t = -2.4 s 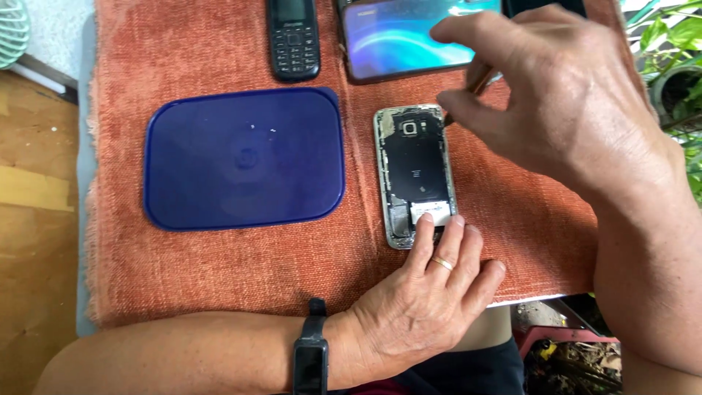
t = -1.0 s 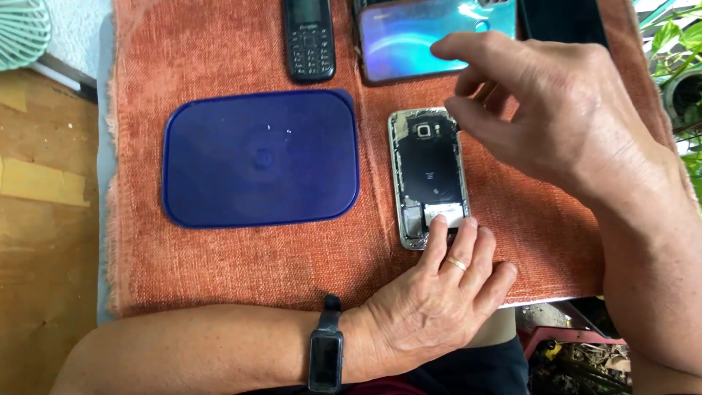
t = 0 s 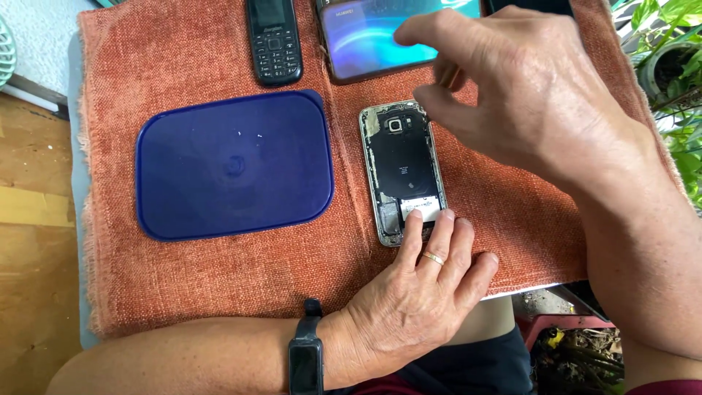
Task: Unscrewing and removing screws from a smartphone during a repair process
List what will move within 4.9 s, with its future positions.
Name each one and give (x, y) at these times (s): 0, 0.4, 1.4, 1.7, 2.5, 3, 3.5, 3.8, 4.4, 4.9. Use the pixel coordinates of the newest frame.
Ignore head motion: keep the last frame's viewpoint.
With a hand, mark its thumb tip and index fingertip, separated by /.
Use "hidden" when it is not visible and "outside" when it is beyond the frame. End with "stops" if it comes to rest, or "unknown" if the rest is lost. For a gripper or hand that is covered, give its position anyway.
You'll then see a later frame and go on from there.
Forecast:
small brass-coloured screwdriver: (448, 79) (444, 82) (443, 85) (444, 93) (444, 82) (439, 91) (440, 88) (454, 85) (445, 85) (443, 81)
right hand: (432, 74)/(410, 42) (435, 76)/(393, 41) (429, 87)/(395, 50) (431, 110)/(402, 27) (408, 93)/(411, 51) (438, 92)/(387, 63) (432, 89)/(389, 53) (427, 84)/(406, 42) (443, 91)/(405, 59) (427, 79)/(406, 44)

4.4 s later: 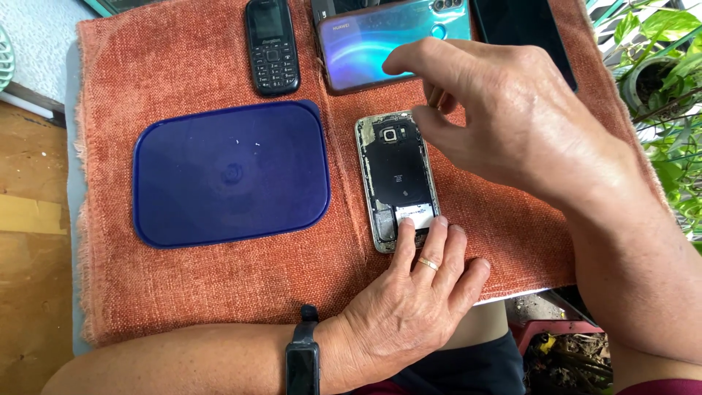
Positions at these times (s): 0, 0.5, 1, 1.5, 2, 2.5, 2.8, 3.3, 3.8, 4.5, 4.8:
right hand: (435, 102)/(398, 71) (420, 91)/(399, 58) (429, 95)/(392, 67) (429, 100)/(389, 64) (415, 97)/(403, 44) (423, 99)/(408, 45) (414, 98)/(413, 47) (432, 99)/(406, 56) (416, 101)/(401, 59) (431, 101)/(394, 65) (430, 99)/(402, 68)

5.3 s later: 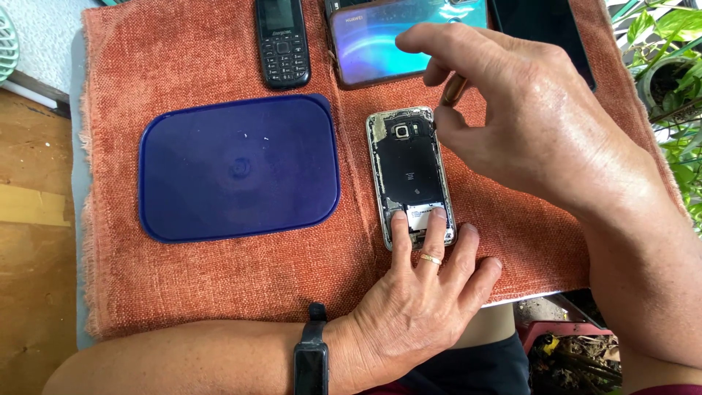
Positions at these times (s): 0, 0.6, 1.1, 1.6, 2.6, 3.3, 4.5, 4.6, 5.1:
small brass-coloured screwdriver: (454, 89) (458, 85) (468, 87) (461, 84) (393, 69) (329, 53) (484, 33) (494, 31) (483, 45)
left hand: (478, 283)/(489, 255) (475, 281)/(488, 255) (472, 280)/(487, 256) (473, 285)/(490, 250) (293, 120)/(290, 98) (251, 116)/(254, 133) (453, 259)/(467, 253) (459, 254)/(468, 244) (467, 257)/(472, 240)
right hand: (456, 104)/(407, 46) (445, 91)/(411, 37) (437, 92)/(436, 34) (453, 91)/(416, 41) (370, 80)/outside (318, 84)/(309, 51) unknown

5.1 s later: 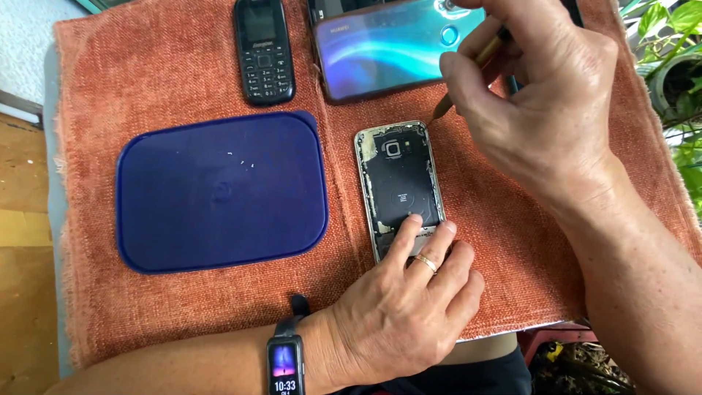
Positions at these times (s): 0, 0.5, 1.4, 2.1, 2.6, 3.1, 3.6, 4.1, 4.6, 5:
small brass-coloured screwdriver: (483, 59) (472, 62) (465, 70) (445, 70) (441, 78) (439, 55) (447, 75) (450, 73) (444, 79) (445, 79)
right hand: (472, 50)/(471, 42) (453, 60)/(440, 8) (439, 71)/(435, 2) (427, 74)/(428, 52) (425, 85)/(418, 59) (430, 69)/(418, 42) (449, 86)/(400, 31) (435, 83)/(404, 32) (448, 84)/(394, 43) (445, 82)/(395, 41)

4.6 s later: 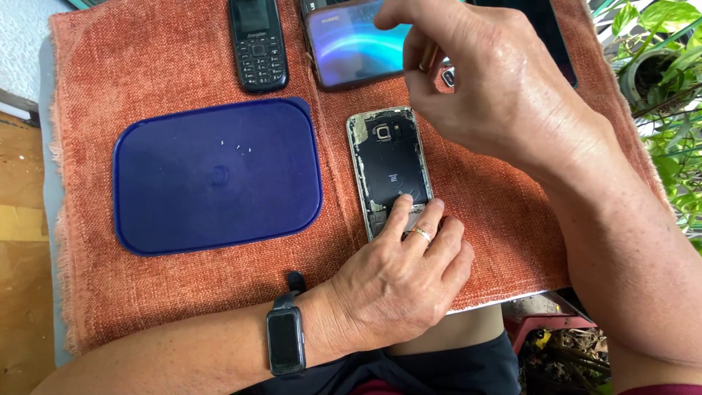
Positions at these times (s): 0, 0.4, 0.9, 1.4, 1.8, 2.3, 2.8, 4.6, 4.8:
small brass-coloured screwdriver: (429, 57) (430, 58) (427, 67) (458, 56) (455, 53) (443, 58) (438, 56) hidden hidden
left hand: (457, 265)/(463, 241) (458, 264)/(461, 241) (458, 263)/(459, 244) (452, 255)/(454, 239) (454, 267)/(462, 236) (456, 263)/(459, 239) (455, 264)/(457, 242) (467, 280)/(472, 253) (467, 286)/(467, 260)
right hand: (433, 62)/(382, 22) (430, 61)/(383, 21) (431, 69)/(383, 26) (421, 67)/(417, 13) (423, 55)/(422, 15) (428, 56)/(403, 21) (427, 56)/(397, 15) unknown

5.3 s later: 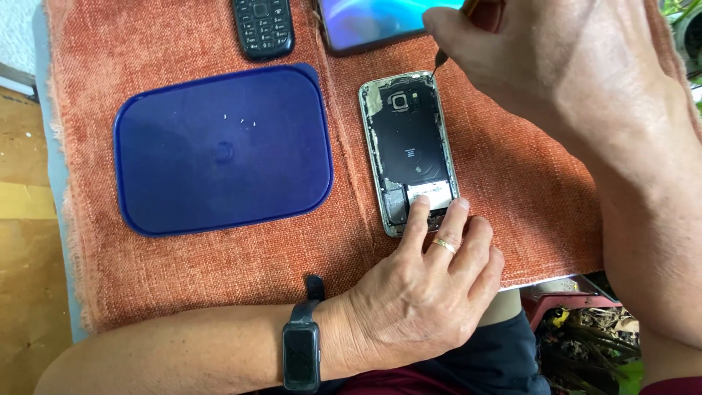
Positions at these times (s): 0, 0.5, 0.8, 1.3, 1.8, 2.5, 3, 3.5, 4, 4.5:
small brass-coloured screwdriver: hidden (459, 9) (445, 28) (462, 30) (463, 19) (459, 23) (464, 24) (459, 23) (463, 15) (469, 9)
left hand: (486, 276)/(489, 246) (486, 279)/(488, 247) (486, 279)/(488, 244) (487, 280)/(493, 246) (486, 280)/(492, 245) (510, 290)/(497, 250) (508, 291)/(496, 247) (505, 291)/(494, 244) (487, 275)/(490, 244) (485, 276)/(489, 238)

